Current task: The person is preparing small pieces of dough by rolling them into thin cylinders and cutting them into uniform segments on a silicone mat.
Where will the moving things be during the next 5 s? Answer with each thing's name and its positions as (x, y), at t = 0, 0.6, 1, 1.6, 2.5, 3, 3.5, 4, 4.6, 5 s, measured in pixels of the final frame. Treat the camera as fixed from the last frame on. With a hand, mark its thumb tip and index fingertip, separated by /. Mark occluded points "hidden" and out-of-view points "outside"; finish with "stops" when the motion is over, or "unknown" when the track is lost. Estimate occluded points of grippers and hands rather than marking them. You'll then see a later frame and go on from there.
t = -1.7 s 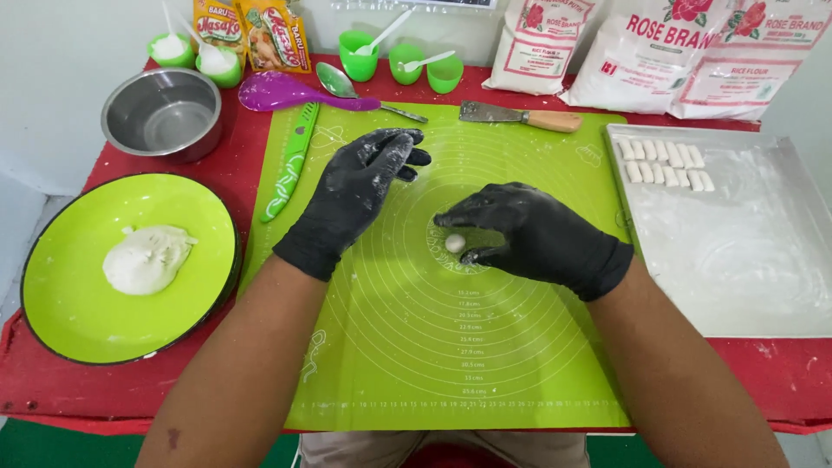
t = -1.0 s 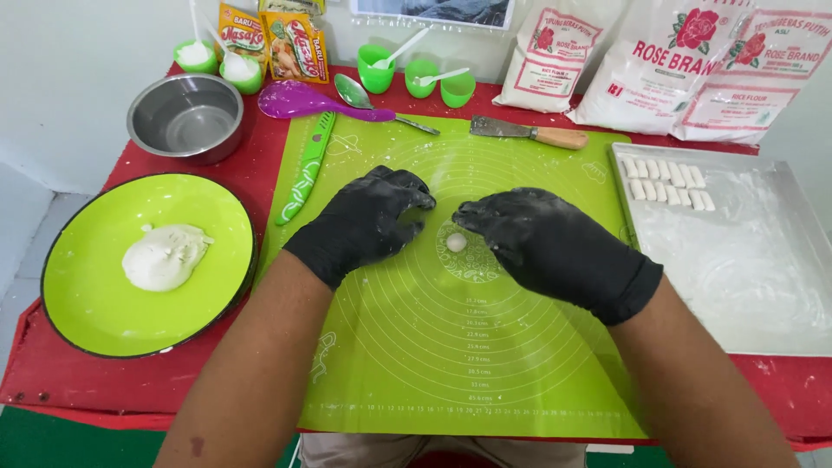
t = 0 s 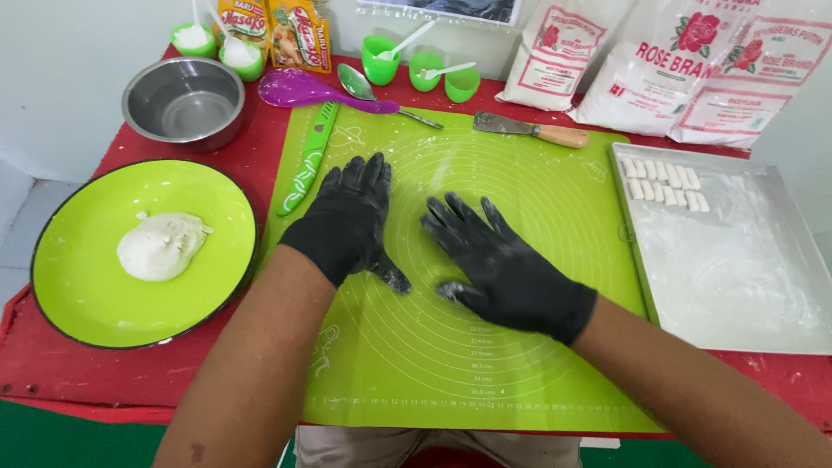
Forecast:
small white dough piece: hidden hidden (501, 267) (510, 271) (525, 278) (525, 278) (525, 278) (525, 278) (511, 276) (509, 278)
left hand: (400, 290)/(391, 168) (400, 303)/(385, 172) (404, 295)/(387, 164) (398, 295)/(386, 167) (401, 295)/(387, 167) (396, 294)/(385, 169) (386, 246)/(392, 168) (386, 252)/(395, 169) (389, 256)/(395, 171) (396, 265)/(394, 170)
right hand: (439, 289)/(425, 219) (414, 229)/(402, 161) (535, 355)/(521, 286) (388, 192)/(375, 129) (569, 335)/(563, 267) (397, 206)/(382, 146) (419, 233)/(411, 174) (549, 336)/(550, 278) (502, 285)/(515, 259) (491, 307)/(502, 244)

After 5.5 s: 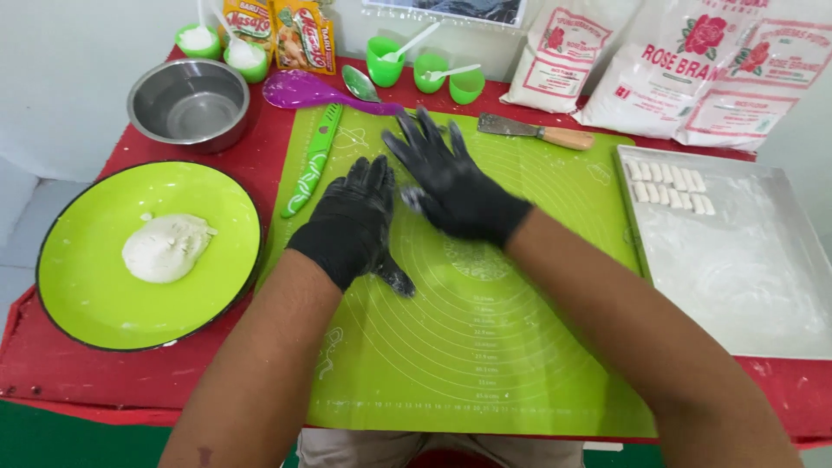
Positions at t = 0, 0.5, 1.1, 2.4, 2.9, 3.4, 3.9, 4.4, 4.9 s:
small white dough piece: hidden hidden (517, 271) (499, 252) (497, 253) (499, 253) (500, 255) (498, 259) (513, 269)
left hand: (390, 264)/(393, 170) (405, 297)/(390, 169) (405, 297)/(390, 168) (392, 261)/(398, 173) (391, 252)/(398, 173) (395, 267)/(397, 173) stops
right hand: (403, 189)/(388, 133) (423, 198)/(408, 137) (554, 329)/(552, 269) (517, 252)/(513, 234) (493, 268)/(501, 244) (499, 265)/(500, 242) (505, 263)/(503, 248) (506, 266)/(489, 248) (520, 278)/(513, 252)

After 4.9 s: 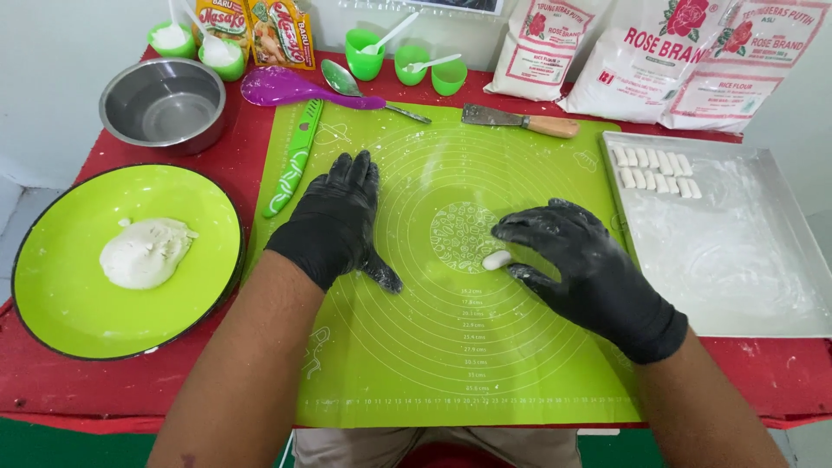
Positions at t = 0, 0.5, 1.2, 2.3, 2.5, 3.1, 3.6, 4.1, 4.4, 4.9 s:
small white dough piece: (497, 260) (495, 259) (485, 264) (463, 239) (497, 269) (433, 221) (461, 245) (494, 272) (462, 242) (421, 204)
left hand: (381, 257)/(384, 168) (381, 253)/(381, 167) (383, 270)/(380, 167) (392, 294)/(372, 163) (392, 293)/(374, 164) (372, 232)/(379, 165) (393, 293)/(372, 164) stops
right hand: (504, 269)/(496, 243) (497, 263)/(487, 249) (473, 293)/(466, 250) (491, 328)/(465, 253) (551, 341)/(533, 281) (355, 171)/(332, 112) (434, 277)/(415, 206) (550, 305)/(555, 265) (471, 325)/(461, 255) (348, 149)/(322, 85)

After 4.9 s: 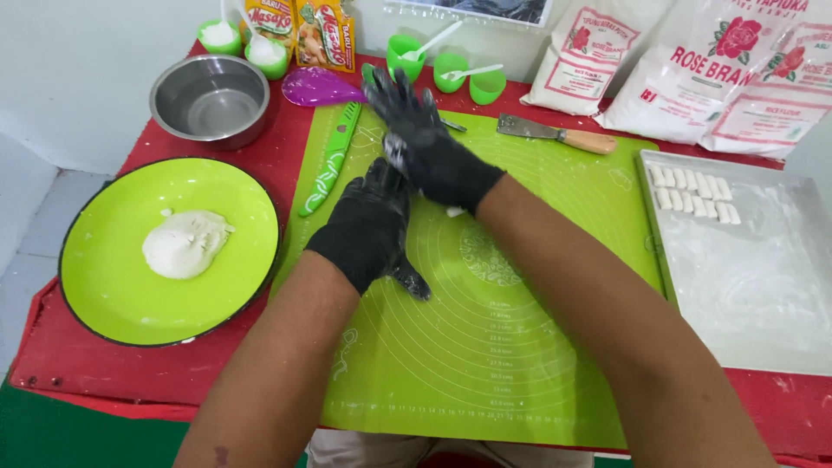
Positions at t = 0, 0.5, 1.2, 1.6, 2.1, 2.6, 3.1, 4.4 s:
small white dough piece: (455, 211) hidden hidden (465, 216) (490, 240) (517, 268) stops
left hand: (419, 301)/(417, 160) (421, 296)/(409, 167) (420, 293)/(402, 166) (395, 248)/(395, 166) (404, 252)/(399, 167) (446, 261)/(453, 162) (499, 282)/(494, 251) (505, 279)/(504, 266)
right hand: (388, 152)/(369, 88) (465, 277)/(449, 206) (461, 296)/(457, 221) (385, 122)/(370, 61) (505, 351)/(486, 271) (551, 280)/(544, 241) (529, 265)/(523, 244) (526, 270)/(521, 249)

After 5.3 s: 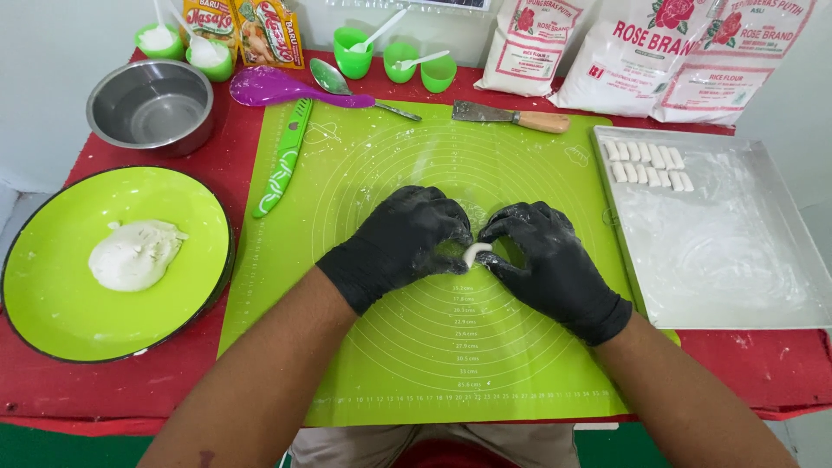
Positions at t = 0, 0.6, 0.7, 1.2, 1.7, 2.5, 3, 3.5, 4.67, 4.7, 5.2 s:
small white dough piece: (474, 251) (473, 250) (475, 250) (476, 253) (478, 253) (479, 248) (479, 250) (485, 239) (494, 226) (494, 226) (498, 221)
left hand: (466, 269)/(463, 246) (455, 254)/(458, 246) (456, 256)/(458, 246) (461, 255)/(461, 246) (471, 260)/(468, 246) (468, 260)/(458, 240) (465, 252)/(455, 237) (474, 258)/(467, 216) (488, 239)/(489, 210) (489, 241)/(490, 210) (483, 233)/(475, 215)
right hand: (481, 254)/(487, 238) (456, 269)/(477, 234) (465, 258)/(478, 240) (475, 265)/(477, 241) (479, 262)/(479, 244) (484, 251)/(477, 234) (479, 257)/(472, 240) (490, 241)/(479, 221) (496, 232)/(494, 217) stops

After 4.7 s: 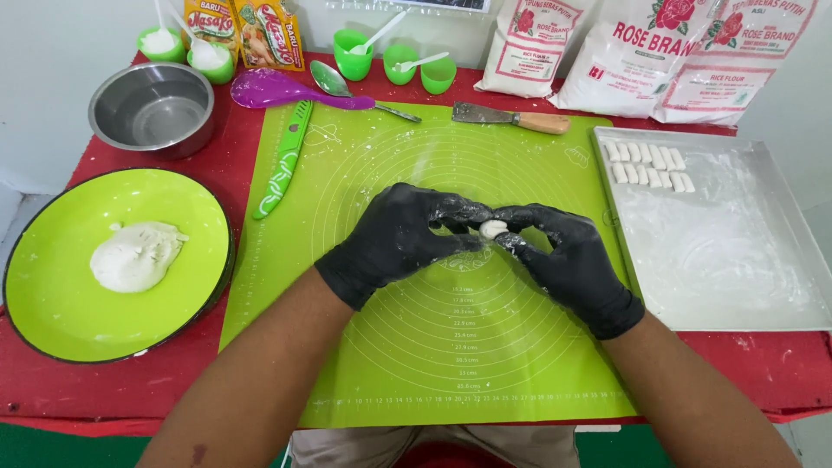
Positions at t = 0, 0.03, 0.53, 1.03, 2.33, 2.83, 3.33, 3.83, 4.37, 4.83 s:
small white dough piece: (493, 229) (493, 229) (497, 223) (494, 225) (489, 231) (488, 232) (477, 241) (474, 242) (474, 247) hidden
left hand: (487, 241)/(488, 213) (488, 243)/(490, 212) (483, 235)/(474, 217) (481, 231)/(472, 229) (487, 247)/(480, 216) (482, 240)/(477, 219) (451, 226)/(446, 209) (395, 228)/(388, 191) (391, 229)/(385, 190) (375, 240)/(352, 169)
right hand: (495, 235)/(493, 219) (497, 233)/(494, 219) (496, 230)/(496, 216) (489, 233)/(496, 215) (489, 235)/(490, 218) (484, 237)/(482, 217) (486, 247)/(475, 229) (500, 260)/(474, 235) (480, 257)/(470, 241) (419, 267)/(401, 202)

